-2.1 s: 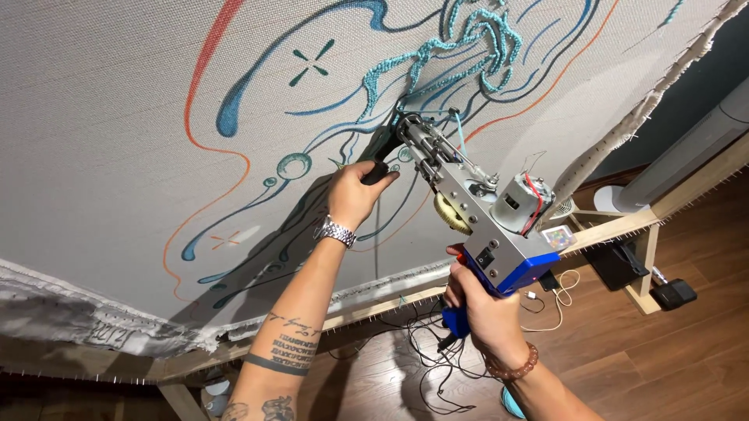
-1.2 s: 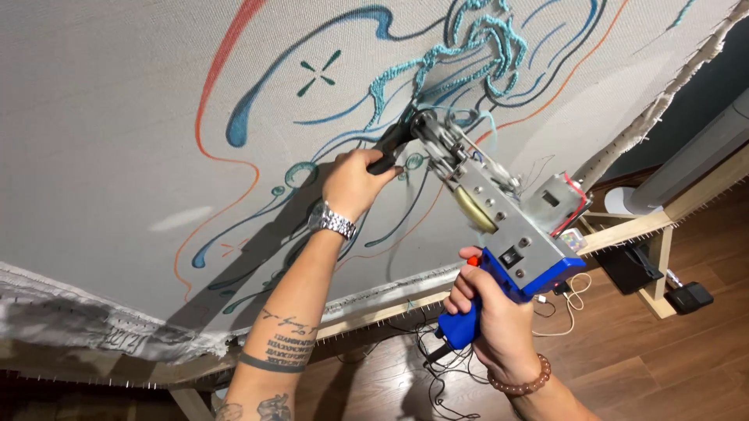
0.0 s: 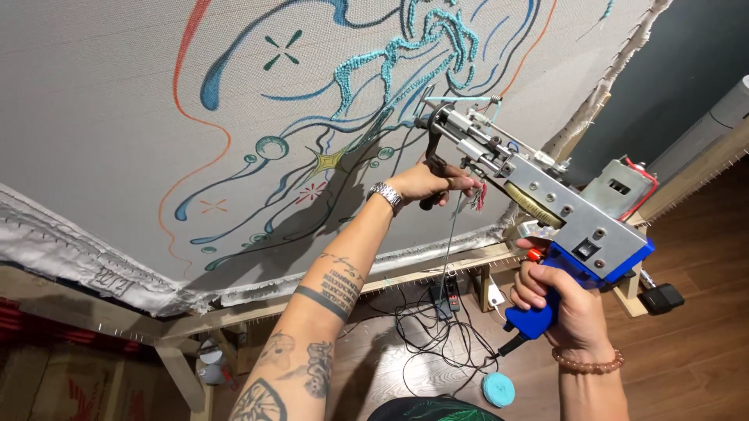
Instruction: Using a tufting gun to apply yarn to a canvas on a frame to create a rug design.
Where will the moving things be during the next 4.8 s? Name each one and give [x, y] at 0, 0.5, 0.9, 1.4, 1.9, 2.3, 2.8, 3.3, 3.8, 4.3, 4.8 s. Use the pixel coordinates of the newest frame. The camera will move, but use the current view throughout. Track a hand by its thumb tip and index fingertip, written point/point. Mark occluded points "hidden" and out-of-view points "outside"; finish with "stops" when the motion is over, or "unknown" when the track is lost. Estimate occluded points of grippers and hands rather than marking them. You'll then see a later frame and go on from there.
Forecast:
silver and blue tufting gun: [548, 205] [533, 209] [417, 212] [352, 233] [341, 237] [345, 241] [347, 243] [347, 244] [355, 251] [350, 250] [346, 252]
left hand: [470, 184]/[476, 187] [426, 201]/[438, 186] [322, 231]/[338, 230] [292, 261]/[308, 268] [284, 262]/[300, 269] [286, 261]/[301, 261] [287, 262]/[298, 253] [290, 263]/[298, 255] [294, 266]/[299, 257] stops
right hand: [536, 268]/[516, 242] [544, 274]/[543, 265] [523, 191]/[479, 187] [377, 162]/[376, 122] [383, 122]/[382, 119] [380, 117]/[381, 112] [385, 115]/[389, 111] [390, 133]/[389, 126] [390, 122]/[390, 120] [387, 145]/[380, 129] [382, 147]/[378, 139]

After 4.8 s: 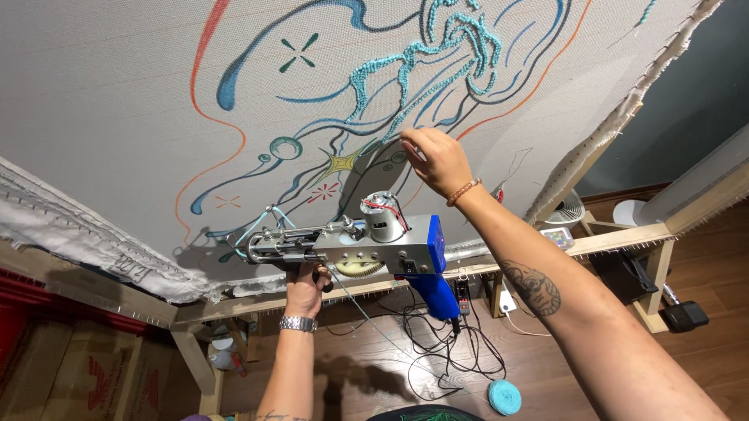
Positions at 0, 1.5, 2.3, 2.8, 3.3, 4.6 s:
silver and blue tufting gun: [360, 248] [366, 251] [372, 248] [371, 251] [367, 250] [342, 250]
left hand: [307, 263]/[314, 255] [314, 266]/[319, 259] [320, 267]/[323, 256] [317, 270]/[321, 259] [316, 270]/[321, 262] [292, 275]/[296, 277]
right hand: [404, 144]/[400, 136] [413, 121]/[406, 118] [416, 143]/[411, 130] [407, 152]/[404, 128] [408, 161]/[398, 131] [374, 149]/[378, 147]

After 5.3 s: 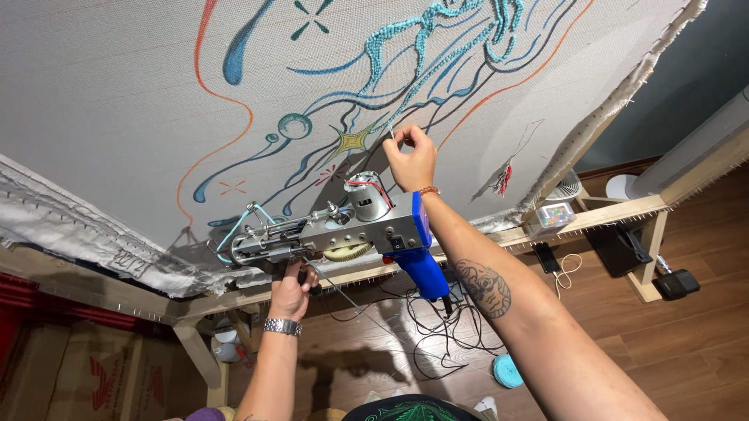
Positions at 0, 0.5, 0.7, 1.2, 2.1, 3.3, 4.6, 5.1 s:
silver and blue tufting gun: [352, 235] [355, 238] [356, 238] [362, 236] [508, 222] [525, 222] [494, 213] [498, 217]
left hand: [296, 261]/[302, 257] [299, 264]/[303, 260] [299, 263]/[304, 257] [307, 258]/[309, 247] [420, 232]/[425, 228] [432, 215]/[428, 219] [410, 198]/[409, 204] [408, 201]/[412, 204]
right hand: [390, 143]/[396, 145] [388, 133]/[394, 131] [392, 142]/[393, 142] [392, 186]/[396, 195] [523, 267]/[527, 278] [517, 286]/[513, 272] [468, 271]/[467, 252] [474, 274]/[472, 257]

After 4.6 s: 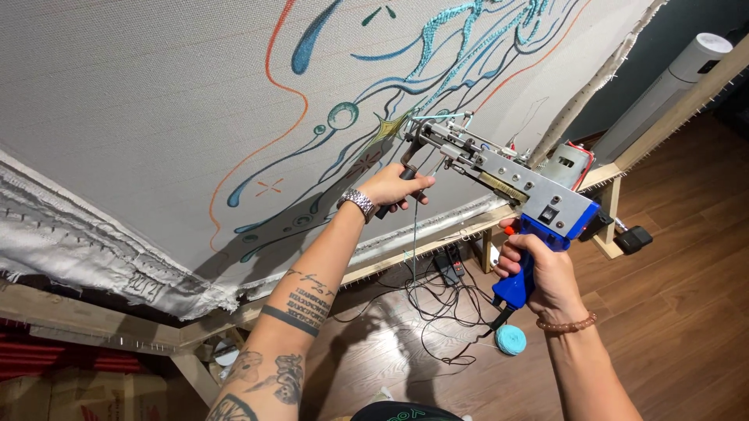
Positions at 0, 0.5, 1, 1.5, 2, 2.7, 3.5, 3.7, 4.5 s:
silver and blue tufting gun: [518, 185] [523, 188] [517, 185] [486, 172] [479, 175] [477, 172] [468, 176] [468, 174] [461, 183]
left hand: [429, 182]/[424, 189] [429, 185]/[428, 188] [426, 183]/[425, 188] [413, 167]/[409, 172] [387, 150]/[373, 154] [380, 142]/[368, 147] [377, 144]/[366, 149] [376, 141]/[364, 147] [373, 146]/[361, 143]
right hand: [510, 240]/[503, 223] [514, 242]/[506, 227] [508, 240]/[500, 225] [475, 228]/[472, 215] [459, 220]/[451, 203] [453, 216]/[450, 201] [449, 227]/[445, 209] [449, 224]/[444, 204] [436, 233]/[434, 216]

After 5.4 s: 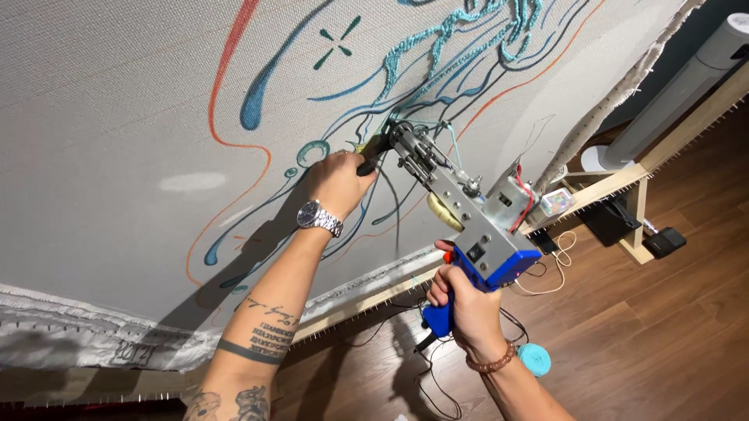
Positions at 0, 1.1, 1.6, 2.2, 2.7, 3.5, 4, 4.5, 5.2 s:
silver and blue tufting gun: [461, 208] [470, 207] [494, 214] [554, 221] [587, 205] [610, 210] [612, 206] [611, 205] [604, 207]
left hand: [372, 171]/[358, 171] [377, 163]/[362, 163] [398, 179]/[385, 192] [457, 207]/[450, 203] [409, 130]/[417, 134] [388, 140]/[391, 142] [430, 159]/[427, 160] [378, 154]/[371, 167] [401, 144]/[385, 171]
right hand: [444, 271]/[438, 245] [452, 265]/[447, 249] [482, 277]/[482, 259] [559, 288]/[556, 277] [596, 268]/[589, 251] [621, 274]/[605, 255] [621, 269]/[603, 244] [626, 268]/[612, 247] [619, 271]/[616, 253]

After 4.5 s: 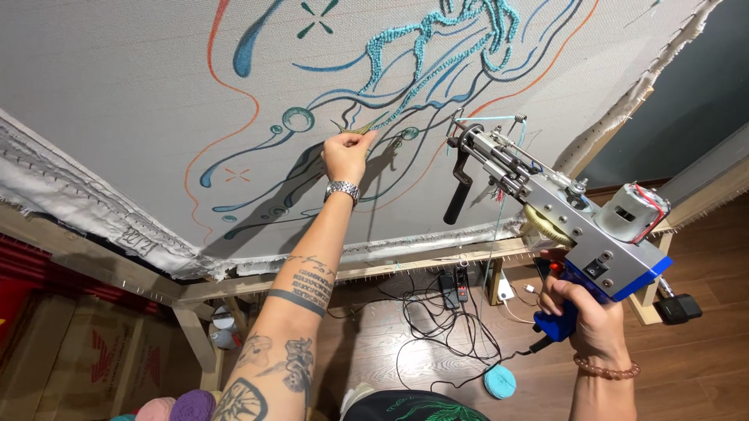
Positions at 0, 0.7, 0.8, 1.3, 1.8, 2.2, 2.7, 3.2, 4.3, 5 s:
silver and blue tufting gun: [564, 222] [563, 226] [563, 227] [581, 235] [582, 231] [575, 230] [492, 233] [510, 245] [557, 286] [640, 285]
left hand: [373, 133]/[366, 144] [392, 127]/[375, 149] [395, 120]/[377, 145] [400, 117]/[384, 142] [411, 96]/[392, 121] [434, 185]/[430, 185] [431, 237]/[433, 240] [424, 251]/[426, 257] [453, 309]/[471, 295] [532, 297]/[535, 288]
right hand: [562, 285]/[556, 264] [560, 291]/[563, 273] [560, 292]/[563, 277] [578, 302]/[578, 289] [583, 302]/[579, 295] [583, 294]/[579, 286] [543, 289]/[532, 276] [559, 305]/[542, 291] [618, 358]/[593, 334] outside/[692, 340]

